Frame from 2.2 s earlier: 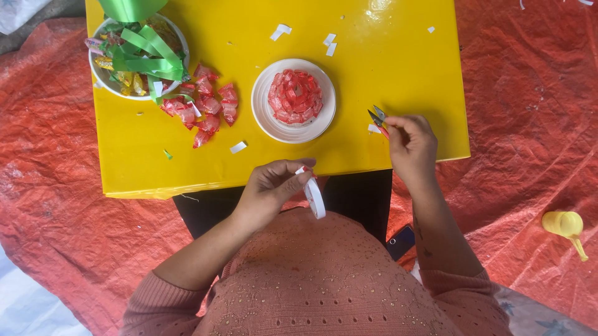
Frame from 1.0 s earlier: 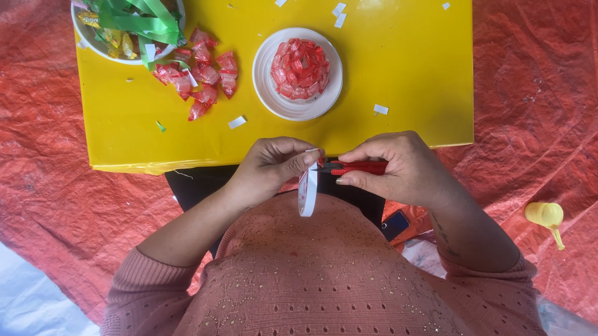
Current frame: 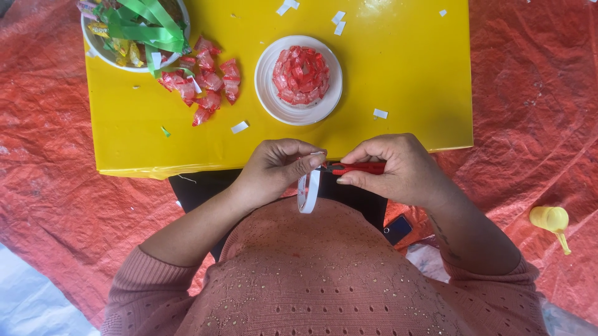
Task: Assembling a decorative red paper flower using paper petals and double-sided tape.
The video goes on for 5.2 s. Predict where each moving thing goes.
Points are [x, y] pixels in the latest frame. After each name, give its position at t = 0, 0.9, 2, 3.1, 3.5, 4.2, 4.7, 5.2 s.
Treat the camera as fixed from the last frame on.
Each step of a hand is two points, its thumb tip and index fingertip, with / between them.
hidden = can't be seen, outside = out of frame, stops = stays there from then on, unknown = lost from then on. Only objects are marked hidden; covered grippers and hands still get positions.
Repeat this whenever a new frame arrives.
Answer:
red-handled thread snips: [355, 168] [333, 178] [386, 95] [387, 100] [394, 109] stops
white double-sided tape roll: [308, 189] [315, 173] [393, 69] stops
red wrapper petal: [320, 162] [314, 142] [254, 109] [264, 122] [275, 62] [292, 17] [305, 26] [303, 16]
left hand: [317, 158]/[324, 159] [303, 138]/[315, 133] [254, 119]/[252, 97] [266, 124]/[268, 105] [286, 77]/[265, 23] [294, 31]/outside [301, 16]/outside [303, 20]/[300, 4]
right hand: [347, 179]/[346, 165] [313, 207]/[326, 171] [375, 101]/[392, 85] [391, 94]/[399, 89] [310, 62]/[306, 42] [305, 31]/[308, 16] [317, 33]/[320, 18] [315, 32]/[318, 20]

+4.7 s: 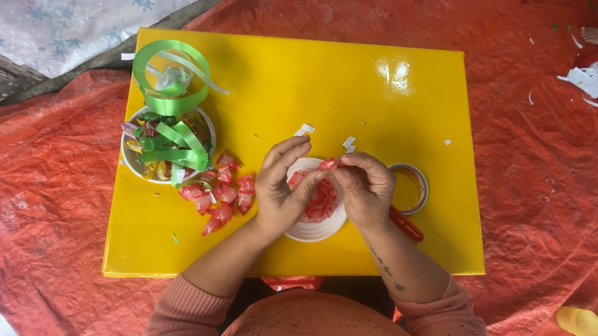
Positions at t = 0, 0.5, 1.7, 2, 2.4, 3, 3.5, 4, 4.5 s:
left hand: [326, 172]/[310, 144] [328, 174]/[326, 161] [319, 167]/[324, 161] [322, 169]/[327, 165] [321, 170]/[327, 166] [320, 172]/[326, 166] [326, 175]/[327, 159] [326, 174]/[327, 160] [321, 168]/[328, 152]

